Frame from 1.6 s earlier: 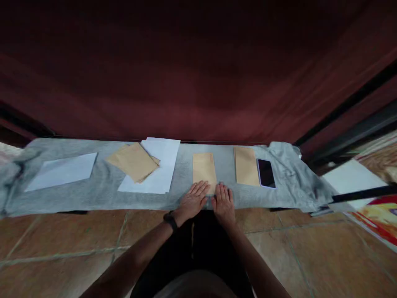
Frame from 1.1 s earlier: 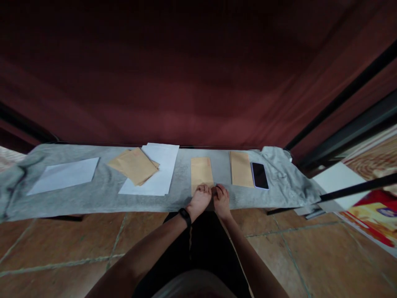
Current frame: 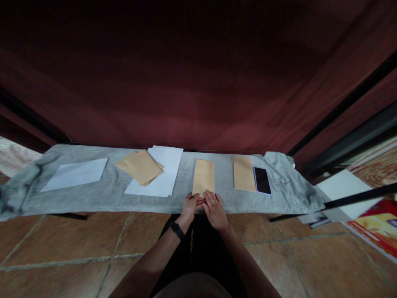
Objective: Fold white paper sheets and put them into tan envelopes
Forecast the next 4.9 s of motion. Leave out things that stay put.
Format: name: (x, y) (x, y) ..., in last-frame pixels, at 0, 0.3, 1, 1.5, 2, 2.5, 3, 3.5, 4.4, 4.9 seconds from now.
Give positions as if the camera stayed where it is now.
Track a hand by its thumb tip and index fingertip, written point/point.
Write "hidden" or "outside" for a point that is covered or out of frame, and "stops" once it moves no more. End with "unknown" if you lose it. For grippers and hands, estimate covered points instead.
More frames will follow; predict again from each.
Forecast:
tan envelope: (204, 178) (203, 178) (203, 179) (203, 177) (205, 179) (204, 178) (208, 175) (237, 173) (243, 172) (243, 173)
left hand: (200, 193)/(199, 196) (202, 197)/(204, 199) (204, 201)/(200, 189) (214, 182)/(214, 172) (205, 176)/(202, 167) (198, 191)/(195, 181) (211, 191)/(210, 184) (207, 197)/(208, 195) (203, 204)/(207, 201) (203, 206)/(208, 204)
right hand: (205, 204)/(203, 194) (207, 205)/(206, 194) (209, 206)/(210, 194) (209, 205)/(209, 193) (209, 204)/(209, 193) (209, 205)/(210, 193) (212, 199)/(212, 189) (241, 186)/(235, 188) stops

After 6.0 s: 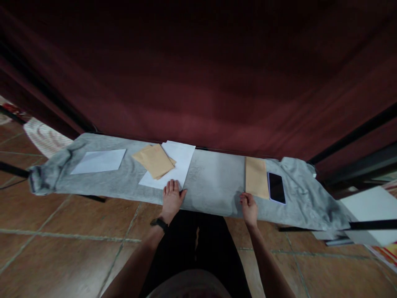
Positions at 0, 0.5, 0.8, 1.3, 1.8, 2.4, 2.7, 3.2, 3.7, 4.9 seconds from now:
white paper sheet: (174, 167) (174, 168) (173, 167) (180, 171) (209, 181) (215, 175) stops
left hand: (185, 190)/(178, 181) (175, 190)/(177, 188) (172, 188)/(175, 188) (192, 187)/(195, 186) (226, 203)/(228, 202) (217, 205)/(221, 199) (216, 202)/(221, 199) (216, 198)/(218, 189) (212, 194)/(214, 181) (208, 189)/(206, 178)
right hand: (244, 196)/(242, 195) (243, 197)/(241, 195) (244, 198)/(241, 195) (243, 199)/(241, 195) (238, 193)/(234, 194) (230, 192)/(229, 194) (230, 190)/(229, 193) (225, 187)/(224, 182) (212, 186)/(212, 179) (222, 188)/(226, 180)

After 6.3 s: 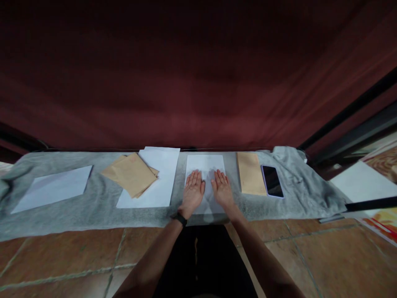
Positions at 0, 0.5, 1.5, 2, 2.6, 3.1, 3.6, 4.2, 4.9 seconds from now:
left hand: (202, 184)/(200, 173) (203, 169)/(203, 160) (196, 166)/(192, 157) (196, 166)/(192, 158) (206, 167)/(202, 159) (199, 171)/(194, 162) (198, 194)/(195, 182) (200, 208)/(197, 196) (193, 214)/(200, 206)
right hand: (213, 182)/(214, 173) (206, 169)/(207, 162) (209, 163)/(211, 157) (207, 166)/(211, 158) (213, 166)/(217, 158) (212, 166)/(217, 158) (213, 166)/(217, 159) (218, 203)/(221, 191) (222, 207)/(223, 195)

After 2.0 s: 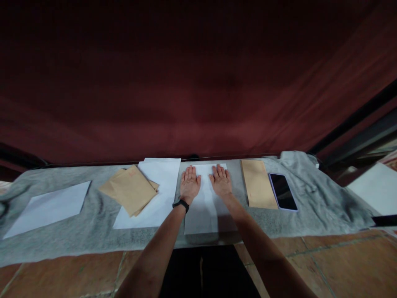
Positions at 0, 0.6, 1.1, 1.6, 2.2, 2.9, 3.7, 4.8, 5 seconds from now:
white paper sheet: (209, 196) (210, 197) (209, 196) (211, 196) (209, 197) (209, 199) (207, 210) (211, 218) (211, 217)
left hand: (199, 176)/(194, 168) (209, 178)/(204, 169) (201, 182)/(196, 173) (201, 209)/(198, 195) (205, 226)/(201, 211) (197, 234)/(204, 223) (192, 245)/(201, 237) (183, 238)/(193, 231) (183, 234)/(192, 227)
right hand: (211, 176)/(214, 167) (216, 176)/(221, 167) (216, 176)/(221, 167) (217, 177)/(220, 168) (224, 219)/(226, 205) (229, 224)/(230, 210) (234, 239)/(229, 224) (245, 240)/(233, 228) (243, 237)/(233, 225)

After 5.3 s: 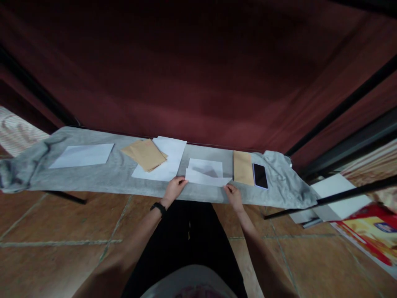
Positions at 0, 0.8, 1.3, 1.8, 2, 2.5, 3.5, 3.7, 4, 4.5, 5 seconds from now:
left hand: (187, 182)/(187, 183) (188, 175)/(189, 179) (188, 176)/(189, 178) (188, 177)/(188, 174) (188, 177)/(187, 173) (194, 178)/(196, 173) (202, 184)/(198, 174) (201, 183)/(198, 174) (198, 184)/(198, 174) (200, 183)/(198, 174) (195, 183)/(191, 174)
right hand: (225, 187)/(222, 188) (225, 182)/(224, 182) (224, 184)/(223, 184) (209, 179)/(210, 172) (205, 181)/(206, 173) (205, 182)/(207, 173) (218, 183)/(222, 176) (219, 183)/(224, 175) (199, 181)/(202, 174) (205, 183)/(208, 175) (213, 183)/(219, 176)

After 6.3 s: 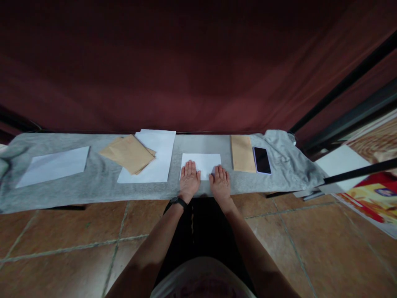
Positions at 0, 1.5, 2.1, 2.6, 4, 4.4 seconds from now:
left hand: (198, 173)/(193, 163) (193, 172)/(186, 163) (190, 171)/(182, 164) (204, 168)/(201, 160) (204, 163)/(201, 157) (204, 161)/(199, 154)
right hand: (211, 175)/(217, 167) (208, 169)/(214, 161) (215, 169)/(221, 161) (203, 169)/(202, 160) (207, 164)/(206, 156) (204, 162)/(205, 154)

